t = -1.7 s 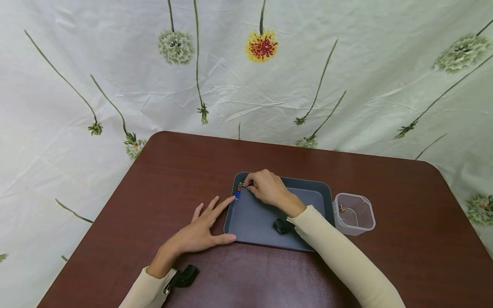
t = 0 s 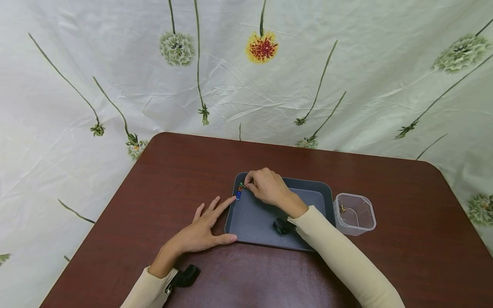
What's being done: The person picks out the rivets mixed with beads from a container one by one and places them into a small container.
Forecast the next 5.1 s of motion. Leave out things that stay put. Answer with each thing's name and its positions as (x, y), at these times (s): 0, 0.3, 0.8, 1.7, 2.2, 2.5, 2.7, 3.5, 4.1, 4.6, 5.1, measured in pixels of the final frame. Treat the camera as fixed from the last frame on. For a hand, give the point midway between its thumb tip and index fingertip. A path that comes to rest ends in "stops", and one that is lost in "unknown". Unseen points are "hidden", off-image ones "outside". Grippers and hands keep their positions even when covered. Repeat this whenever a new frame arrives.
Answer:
small metal rivet: (245, 185) (248, 182) (256, 180) (275, 185) (288, 185) (297, 190) (303, 191) (326, 195) (341, 199) (347, 199) (349, 198)
right hand: (235, 184) (239, 180) (246, 179) (265, 185) (278, 186) (287, 191) (293, 192) (315, 197) (331, 201) (338, 201) (339, 202)

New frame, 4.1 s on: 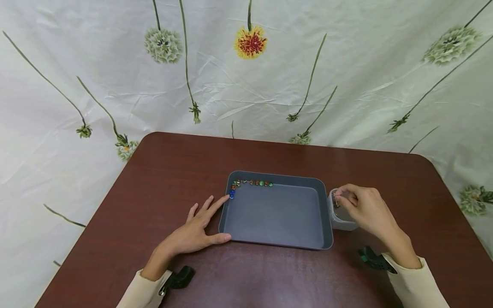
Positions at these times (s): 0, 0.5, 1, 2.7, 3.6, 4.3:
small metal rivet: (334, 195) (341, 195) (342, 194) (344, 194) hidden hidden
right hand: (325, 197) (332, 198) (332, 198) (335, 197) (336, 197) (330, 197)

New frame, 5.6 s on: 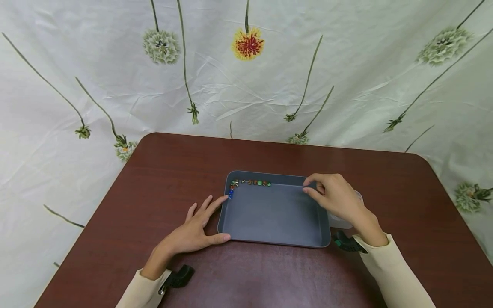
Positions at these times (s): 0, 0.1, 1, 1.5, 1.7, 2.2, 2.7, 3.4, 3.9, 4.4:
right hand: (293, 189) (290, 189) (256, 186) (244, 183) (241, 182) (231, 182) (227, 184) stops

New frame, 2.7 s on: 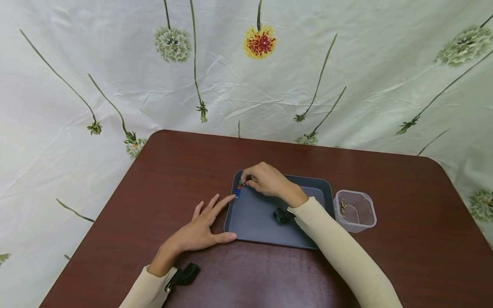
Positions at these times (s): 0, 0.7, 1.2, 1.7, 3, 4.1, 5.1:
small metal rivet: (243, 184) (243, 184) (243, 185) (243, 184) (249, 175) (290, 180) (333, 192)
right hand: (234, 184) (233, 185) (233, 186) (233, 185) (240, 176) (281, 181) (323, 195)

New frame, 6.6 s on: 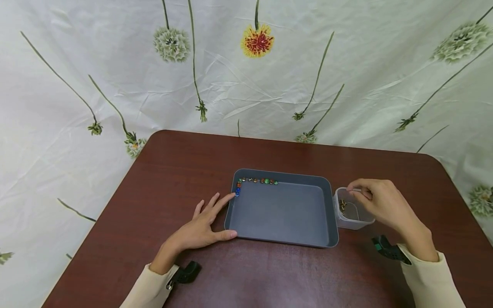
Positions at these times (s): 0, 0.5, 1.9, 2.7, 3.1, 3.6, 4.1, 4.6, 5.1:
right hand: (338, 193) (339, 193) (330, 196) (301, 190) (278, 186) (260, 183) (249, 181) (242, 181) (240, 181)

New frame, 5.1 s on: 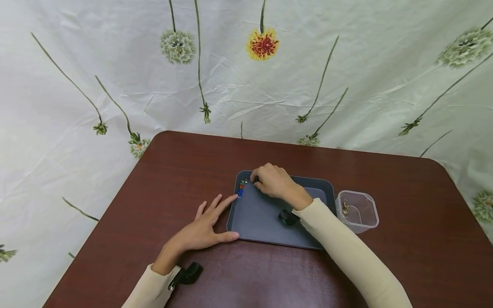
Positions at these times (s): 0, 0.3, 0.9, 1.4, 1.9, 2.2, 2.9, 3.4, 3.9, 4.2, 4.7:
small metal rivet: (252, 182) (251, 182) (251, 183) (251, 182) (251, 182) (250, 182) (252, 183) (259, 178) (268, 176) (276, 176) (288, 176)
right hand: (242, 182) (241, 182) (241, 183) (242, 182) (241, 182) (240, 184) (242, 183) (250, 178) (258, 176) (266, 176) (277, 176)

